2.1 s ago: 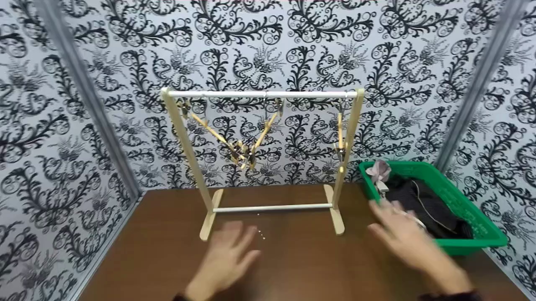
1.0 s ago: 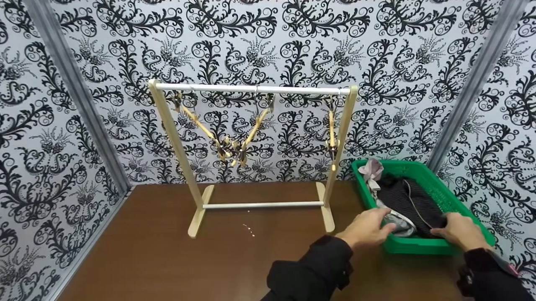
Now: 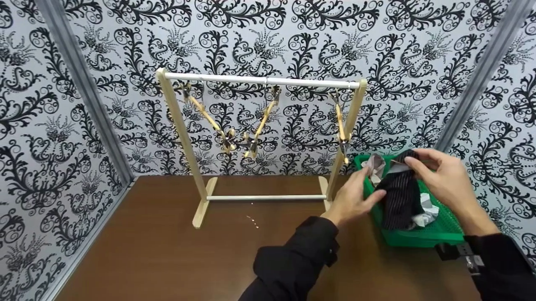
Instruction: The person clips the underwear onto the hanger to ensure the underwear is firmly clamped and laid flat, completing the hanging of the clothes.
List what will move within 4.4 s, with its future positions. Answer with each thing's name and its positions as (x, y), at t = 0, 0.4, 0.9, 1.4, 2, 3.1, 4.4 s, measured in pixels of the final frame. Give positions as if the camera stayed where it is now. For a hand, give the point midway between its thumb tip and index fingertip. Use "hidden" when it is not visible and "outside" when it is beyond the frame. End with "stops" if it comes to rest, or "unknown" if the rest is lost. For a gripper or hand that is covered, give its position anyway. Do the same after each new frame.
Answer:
black pinstriped underwear: (401, 194) (379, 200) (328, 245) (290, 250) (282, 245) (289, 249) (275, 232)
left hand: (378, 180) (362, 179) (329, 221) (273, 232) (262, 224) (257, 242) (211, 203)
right hand: (409, 159) (386, 160) (347, 188) (327, 200) (314, 217) (326, 206) (344, 203)

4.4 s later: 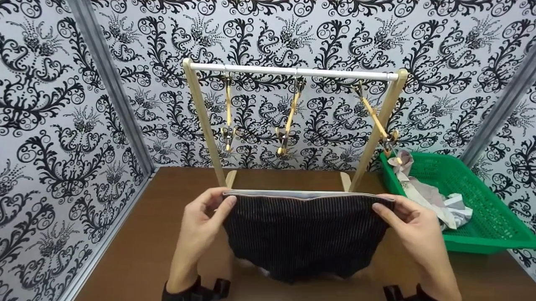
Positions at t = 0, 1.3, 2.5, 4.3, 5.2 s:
black pinstriped underwear: (305, 232) (296, 251) (295, 250) (324, 266) (324, 266)
left hand: (236, 199) (249, 206) (272, 260) (327, 179) (375, 126)
right hand: (376, 203) (347, 210) (323, 264) (393, 170) (408, 151)

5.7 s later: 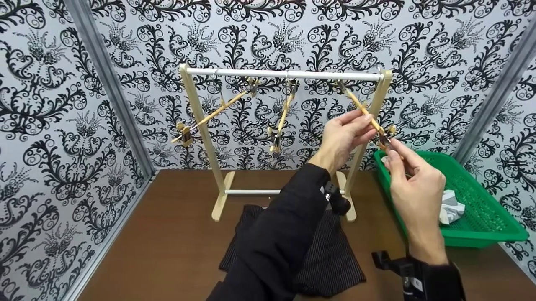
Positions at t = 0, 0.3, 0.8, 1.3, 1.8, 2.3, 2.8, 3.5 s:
wooden clip hanger: (363, 111) (362, 113) (350, 140) (328, 162) (305, 182) (298, 193) (294, 199) (296, 201)
left hand: (372, 115) (370, 118) (362, 147) (327, 164) (259, 171) (256, 192) (257, 200) (259, 200)
right hand: (393, 147) (394, 154) (394, 184) (379, 194) (359, 199) (349, 196) (341, 199) (338, 200)

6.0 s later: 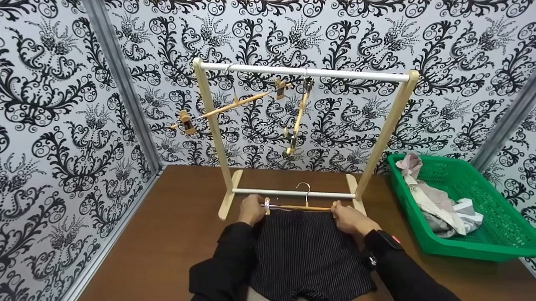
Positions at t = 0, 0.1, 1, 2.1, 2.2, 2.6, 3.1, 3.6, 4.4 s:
black pinstriped underwear: (306, 253) (306, 253) (284, 252) (283, 255) stops
left hand: (266, 205) (264, 207) (256, 213) (258, 213) (259, 213) (262, 214) (262, 214) (261, 213) (262, 208)

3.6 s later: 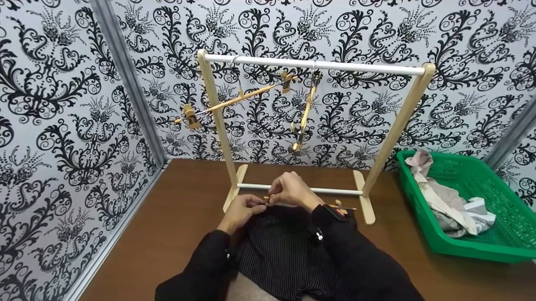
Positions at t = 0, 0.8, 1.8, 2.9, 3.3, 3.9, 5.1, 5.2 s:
black pinstriped underwear: (291, 252) (291, 253) (295, 254) (312, 252) (312, 252) (323, 252) (319, 252) (317, 252)
left hand: (266, 209) (268, 204) (263, 206) (297, 200) (318, 208) (335, 214) (343, 206) (343, 205)
right hand: (271, 200) (271, 201) (277, 197) (338, 199) (348, 221) (348, 220) (351, 209) (348, 208)

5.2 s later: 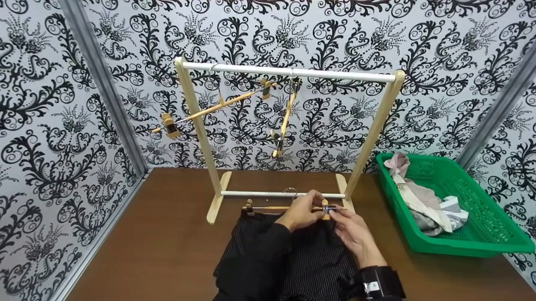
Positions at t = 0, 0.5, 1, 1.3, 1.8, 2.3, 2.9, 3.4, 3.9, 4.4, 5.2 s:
left hand: (326, 209) (327, 204) (327, 208) (327, 206) (326, 198) (325, 198) (324, 198) (324, 197) (323, 196) (324, 197) (326, 205)

